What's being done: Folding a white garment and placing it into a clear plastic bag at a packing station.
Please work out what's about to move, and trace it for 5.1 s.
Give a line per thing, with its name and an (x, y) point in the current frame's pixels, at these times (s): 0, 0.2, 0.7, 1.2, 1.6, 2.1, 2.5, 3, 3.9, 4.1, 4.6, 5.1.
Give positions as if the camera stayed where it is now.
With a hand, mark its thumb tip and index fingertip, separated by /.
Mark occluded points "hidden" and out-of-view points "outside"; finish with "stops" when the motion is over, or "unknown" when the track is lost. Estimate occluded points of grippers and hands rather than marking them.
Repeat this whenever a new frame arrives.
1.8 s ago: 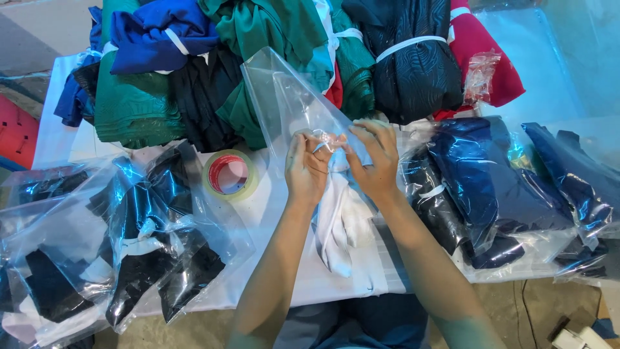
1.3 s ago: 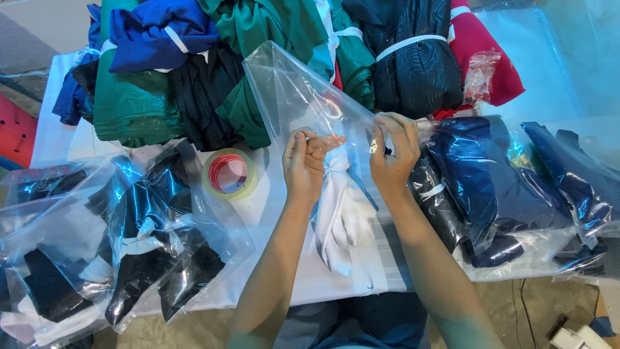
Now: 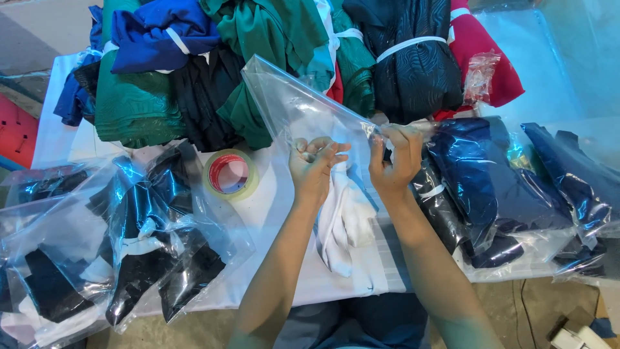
clear plastic bag: (308, 111) (308, 110) (307, 110) (306, 111) (298, 111) (301, 108) (298, 107) (297, 109) (302, 111) (298, 110) (315, 105) (325, 91)
left hand: (331, 146)/(306, 144) (332, 142)/(306, 143) (336, 146)/(304, 143) (332, 148)/(301, 143) (314, 135)/(295, 143) (322, 136)/(304, 139) (319, 133)/(329, 134) (319, 135)/(336, 131) (322, 140)/(339, 135) (315, 136)/(310, 136) (308, 130)/(307, 149) (377, 114)/(364, 109)
right hand: (375, 135)/(380, 129) (377, 132)/(383, 125) (378, 130)/(384, 124) (375, 132)/(380, 125) (343, 150)/(368, 103) (424, 96)/(385, 122) (421, 93)/(378, 121) (420, 93)/(374, 122) (404, 101)/(366, 127) (395, 102)/(372, 123) (374, 110)/(377, 116) (408, 101)/(399, 110)

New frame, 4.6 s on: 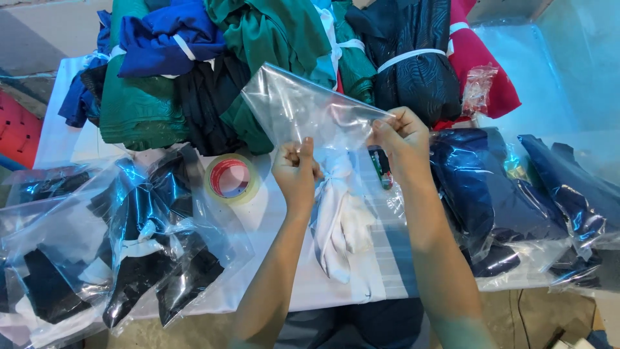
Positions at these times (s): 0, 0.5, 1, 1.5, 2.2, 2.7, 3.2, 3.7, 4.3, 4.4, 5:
clear plastic bag: (315, 114) (325, 101) (326, 103) (322, 106) (322, 104) (325, 99) (322, 101) (329, 113) (330, 149) (333, 153) (333, 153)
left hand: (307, 138)/(307, 157) (375, 124)/(362, 119) (347, 133)/(344, 137) (341, 138)/(336, 140) (333, 135)/(336, 135) (336, 136)/(335, 135) (332, 140)/(332, 147) (339, 137)/(344, 116) (337, 152)/(350, 148) stops
right hand: (372, 120)/(375, 126) (405, 112)/(396, 120) (366, 131)/(360, 130) (363, 134)/(354, 135) (352, 132)/(342, 135) (356, 131)/(341, 133) (350, 139)/(339, 145) (360, 133)/(351, 140) (363, 142)/(353, 155) (371, 143)/(359, 152) (364, 143)/(354, 155)

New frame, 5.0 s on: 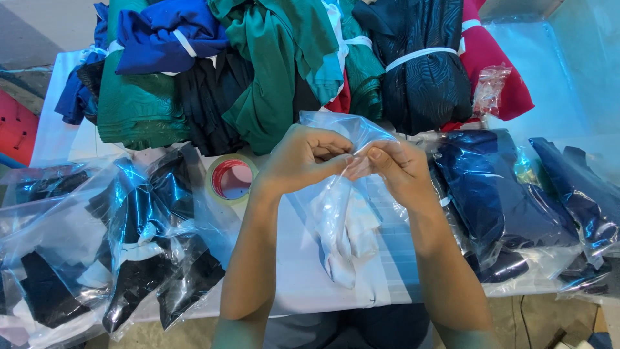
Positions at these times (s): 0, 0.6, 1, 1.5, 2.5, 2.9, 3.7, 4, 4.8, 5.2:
clear plastic bag: (341, 155) (334, 156) (333, 149) (335, 147) (331, 152) (332, 153) (327, 156) (329, 158) (343, 168) (347, 171)
strip of clear tape: hidden hidden hidden hidden hidden hidden hidden hidden (295, 114) (315, 122)
left hand: (348, 156)/(359, 147) (338, 148)/(357, 148) (343, 144)/(335, 156) (338, 140)/(327, 156) (342, 145)/(342, 150) (334, 135)/(326, 149) (325, 121)/(322, 137) (325, 124)/(324, 138) (294, 109)/(298, 111) (318, 114)/(323, 118)
right hand: (373, 144)/(362, 157) (370, 143)/(360, 150) (367, 142)/(359, 150) (363, 144)/(357, 154) (352, 142)/(355, 162) (356, 141)/(360, 166) (345, 152)/(368, 179) (347, 150)/(371, 179) (394, 142)/(385, 140) (397, 150)/(390, 120)

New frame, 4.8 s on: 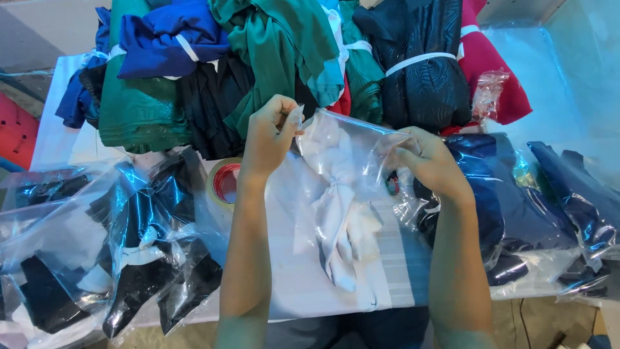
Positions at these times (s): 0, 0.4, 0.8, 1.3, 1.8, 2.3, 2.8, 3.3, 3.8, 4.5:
clear plastic bag: (344, 173) (348, 175) (351, 180) (353, 182) (343, 178) (362, 178) (359, 175) (356, 175) (352, 168) (340, 182)
strip of clear tape: (296, 118) (317, 127) (335, 142) (355, 158) (384, 133) (500, 98) (479, 94) (483, 99) hidden hidden
left hand: (295, 113)/(300, 116) (320, 118)/(325, 123) (350, 129)/(350, 129) (349, 147)/(348, 153) (295, 113)/(304, 117) (353, 149)/(353, 154) (346, 146)/(347, 148) (347, 147)/(348, 150) (292, 136)/(300, 141) (304, 141)/(309, 156)
right hand: (395, 147)/(385, 144) (398, 154)/(390, 125) (369, 141)/(366, 138) (360, 163)/(361, 171) (396, 133)/(390, 138) (505, 93)/(506, 96) (482, 80)/(475, 107) (503, 88)/(490, 84) (333, 170)/(339, 161) (369, 153)/(365, 156)

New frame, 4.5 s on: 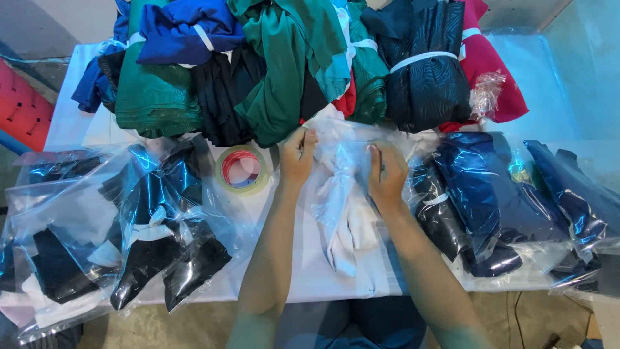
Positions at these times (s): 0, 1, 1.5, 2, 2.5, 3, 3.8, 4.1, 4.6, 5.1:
clear plastic bag: (344, 170) (383, 134) (296, 97) (278, 167) (277, 165) (271, 163) (285, 164) (326, 157) (330, 168) (306, 164)
left hand: (311, 129)/(315, 145) (298, 118)/(300, 132) (173, 90)/(169, 88) (372, 160)/(342, 145) (315, 124)/(317, 126) (354, 147)/(355, 145) (364, 158)/(350, 125) (282, 123)/(269, 105) (230, 125)/(219, 117) (227, 114)/(215, 108)
right hand: (373, 142)/(368, 146) (424, 148)/(436, 138) (403, 133)/(399, 133) (368, 134)/(359, 140) (362, 145)/(369, 130) (352, 147)/(343, 150) (372, 141)/(327, 137) (391, 131)/(382, 122) (407, 133)/(392, 129) (381, 131)/(365, 121)

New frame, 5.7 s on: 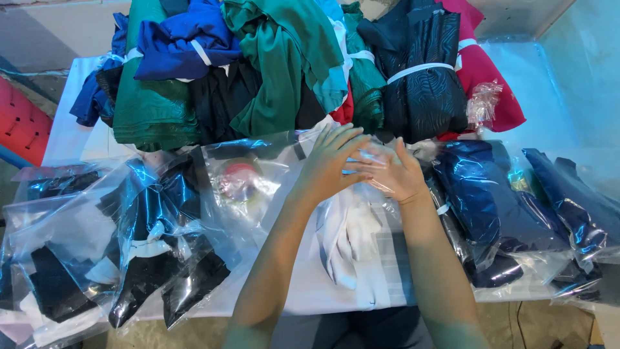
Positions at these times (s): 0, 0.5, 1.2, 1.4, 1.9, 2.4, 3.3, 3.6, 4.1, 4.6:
clear plastic bag: (286, 179) (253, 191) (279, 193) (276, 192) (264, 194) (275, 194) (261, 193) (273, 190) (268, 192) (270, 185)
white garment bundle: (344, 203) (340, 195) (345, 175) (347, 178) (340, 190) (436, 142) (403, 159) (399, 141) (378, 155) (370, 142)
left hand: (368, 172)/(371, 139) (294, 138)/(293, 123) (330, 155)/(335, 138) (344, 162)/(340, 132) (336, 152)/(320, 165) (339, 156)/(336, 160) (307, 145)/(306, 134) (345, 162)/(353, 138) (339, 165)/(350, 139) (363, 177)/(376, 150)
right hand: (399, 131)/(362, 147) (332, 166)/(356, 159) (350, 150)/(351, 135) (349, 155)/(352, 139) (339, 186)/(340, 145) (426, 120)/(446, 120) (364, 152)/(387, 137) (361, 152)/(381, 135) (329, 184)/(336, 157) (360, 152)/(353, 152)

